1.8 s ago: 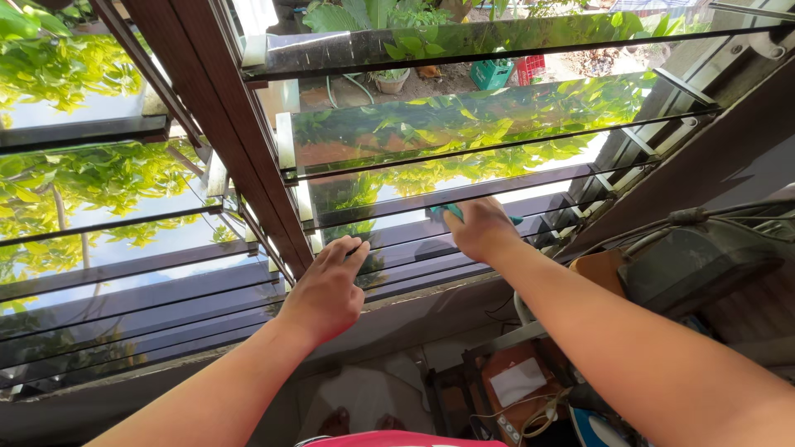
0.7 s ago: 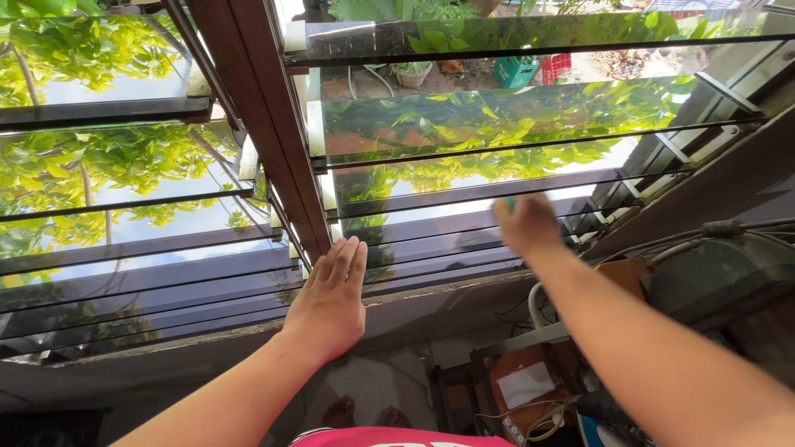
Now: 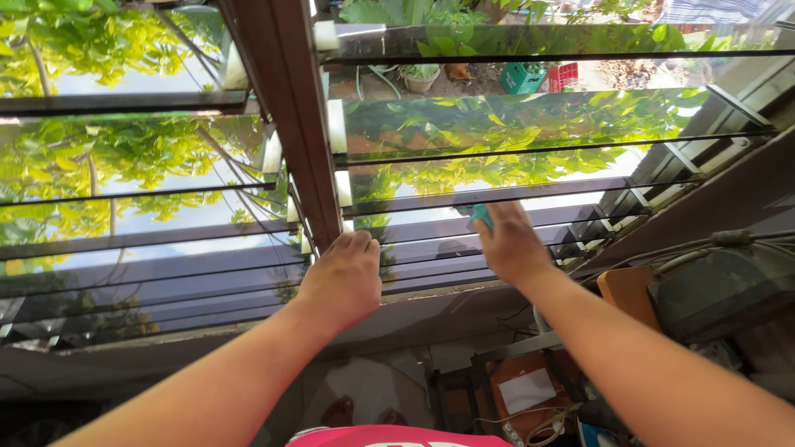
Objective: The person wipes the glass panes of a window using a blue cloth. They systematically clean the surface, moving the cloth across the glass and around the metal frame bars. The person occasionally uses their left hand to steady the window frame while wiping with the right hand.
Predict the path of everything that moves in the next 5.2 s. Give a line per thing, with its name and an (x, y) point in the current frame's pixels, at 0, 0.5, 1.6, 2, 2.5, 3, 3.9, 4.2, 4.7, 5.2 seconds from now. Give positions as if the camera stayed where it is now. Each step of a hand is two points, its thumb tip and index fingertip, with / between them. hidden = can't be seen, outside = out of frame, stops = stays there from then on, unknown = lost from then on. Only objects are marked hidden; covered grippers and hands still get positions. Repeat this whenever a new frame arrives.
blue cloth: (482, 217) (471, 212) (465, 206) (516, 202) (509, 207) (501, 225) (452, 206) (461, 234) (428, 234) (391, 211)
left hand: (370, 275)/(370, 257) (368, 279)/(371, 239) (370, 288)/(371, 234) (370, 290)/(370, 234) (365, 289)/(372, 232) (365, 290)/(374, 234) (365, 289)/(374, 233) (361, 290)/(371, 233) (361, 291)/(371, 233) (361, 288)/(369, 242)
right hand: (479, 221)/(489, 212) (471, 213)/(481, 205) (458, 210)/(473, 213) (505, 198)/(521, 204) (502, 204)/(516, 197) (495, 211)/(501, 213) (449, 209)/(458, 215) (468, 211)/(470, 206) (432, 226)/(432, 204) (396, 215)/(404, 211)

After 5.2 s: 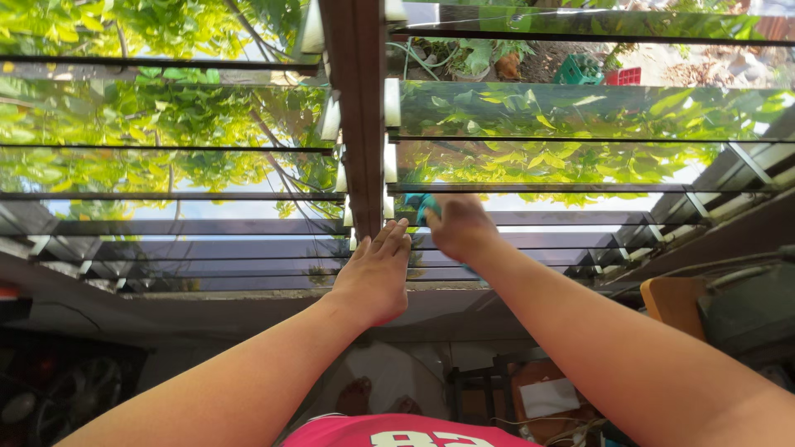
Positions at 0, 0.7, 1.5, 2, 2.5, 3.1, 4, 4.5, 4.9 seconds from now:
blue cloth: (427, 209) (422, 234) (420, 224) (423, 229) (430, 240) (435, 242) (508, 229) (469, 235) (479, 248)
left hand: (392, 281)/(403, 237) (405, 277)/(410, 238) (404, 268)/(404, 242) (397, 231)/(407, 229) (397, 229)/(404, 231) (395, 230)/(401, 227) (412, 257)/(422, 195) (446, 215)/(464, 219) (467, 216)/(473, 207)
right hand: (432, 213)/(440, 210) (407, 208)/(405, 195) (414, 197)/(426, 196) (427, 215)/(428, 195) (434, 212)/(439, 210) (429, 208)/(439, 200) (549, 205)/(540, 196) (500, 209)/(486, 209) (500, 246)/(478, 238)

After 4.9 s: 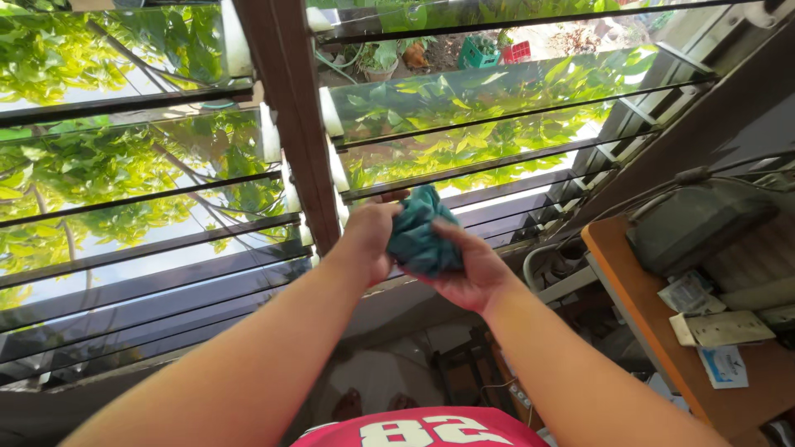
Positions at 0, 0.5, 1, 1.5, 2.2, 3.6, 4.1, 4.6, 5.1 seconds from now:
blue cloth: (422, 231) (414, 213) (428, 208) (439, 196) (420, 196) (434, 202) (386, 205) (394, 208) (411, 194)
left hand: (403, 204)/(407, 195) (371, 238)/(374, 191) (367, 258)/(374, 200) (366, 245)/(371, 193) (372, 242)/(368, 188) (455, 185)/(473, 195) (468, 121)/(481, 127) (388, 229)/(392, 188) (386, 227)/(388, 180)
right hand: (440, 224)/(419, 222) (425, 195)/(392, 188) (443, 185)/(429, 171) (449, 172)/(437, 158) (433, 171)/(422, 158) (451, 185)/(427, 177) (416, 178)/(392, 169) (405, 183)/(376, 182) (421, 168)/(408, 158)

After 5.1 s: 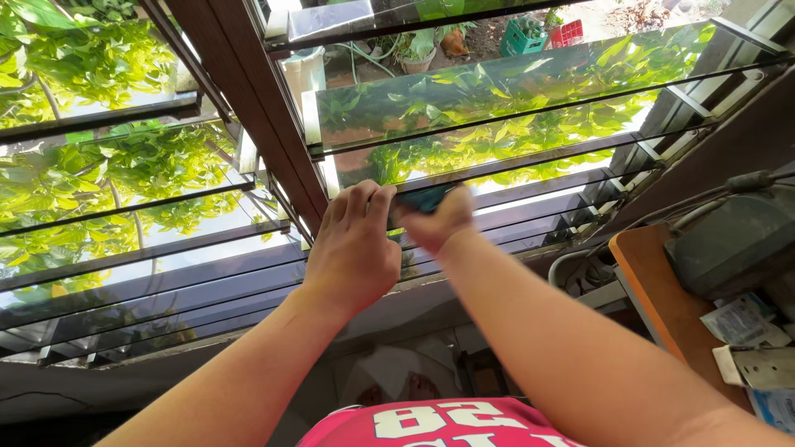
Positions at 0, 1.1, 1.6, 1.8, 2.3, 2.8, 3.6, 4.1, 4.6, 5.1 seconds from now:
blue cloth: (424, 199) (468, 196) (507, 186) (451, 203) (477, 191) (528, 179) (480, 189) (505, 184) (550, 174) (596, 160)
left hand: (386, 239)/(389, 189) (425, 238)/(433, 180) (418, 240)/(434, 184) (420, 239)/(434, 181) (420, 239)/(432, 180) (422, 242)/(434, 180) (424, 242)/(432, 176) (424, 244)/(432, 179) stops
right hand: (435, 172)/(421, 161) (489, 167)/(470, 162) (521, 167)/(509, 158) (463, 178)/(446, 172) (504, 164)/(488, 160) (551, 153)/(538, 138) (512, 171)/(490, 158) (529, 166)/(509, 153) (565, 149)/(558, 135) (619, 136)/(608, 114)

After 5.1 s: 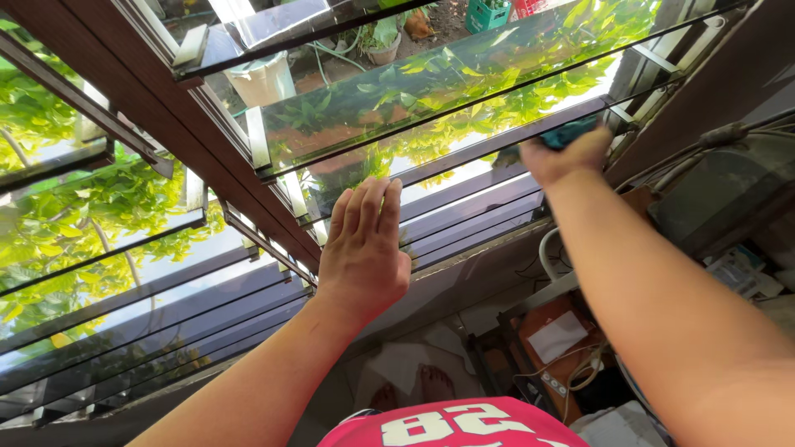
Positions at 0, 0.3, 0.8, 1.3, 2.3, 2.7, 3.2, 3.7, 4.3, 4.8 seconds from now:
blue cloth: (568, 133) (537, 153) (500, 164) (506, 155) (575, 123) (623, 112) (640, 110) (654, 104) stops
right hand: (587, 105)/(572, 84) (565, 131)/(546, 113) (526, 140)/(508, 127) (520, 125)/(505, 110) (598, 95)/(581, 72) (640, 98)/(629, 70) (664, 95)/(656, 73) (675, 100)/(667, 79) (688, 77)/(667, 44) (672, 75)/(655, 38)

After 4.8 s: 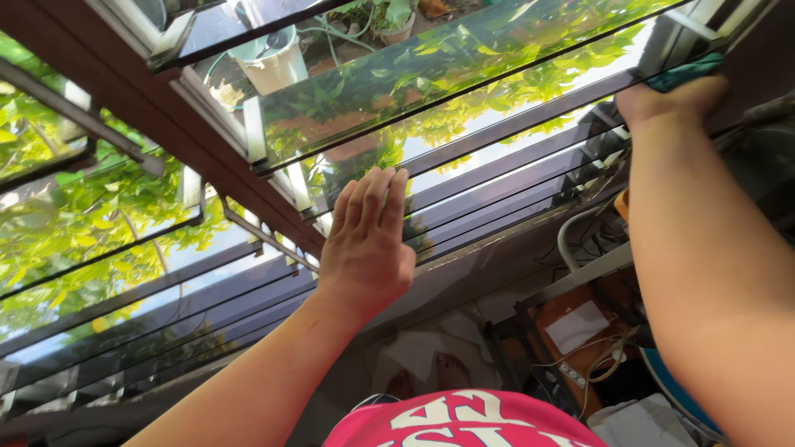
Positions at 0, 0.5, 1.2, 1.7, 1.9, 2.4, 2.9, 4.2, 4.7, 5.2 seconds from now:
blue cloth: (683, 73) (672, 87) (675, 76) (655, 82) (698, 54) (679, 32) (696, 36) (631, 53) (571, 80) (596, 69)
left hand: (400, 245)/(400, 173) (403, 241)/(406, 169) (412, 241)/(418, 166) (409, 243)/(413, 168) (408, 242)/(413, 169) (412, 246)/(413, 172) (412, 249)/(418, 177) (417, 245)/(415, 176) stops
right hand: (704, 46)/(685, 6) (697, 72)/(693, 34) (693, 57)/(687, 20) (696, 62)/(675, 50) (665, 51)/(679, 43) (629, 41)/(636, 37) (649, 49)/(657, 46) (586, 69)/(599, 72) (535, 99)/(543, 105) (576, 79)/(585, 91)

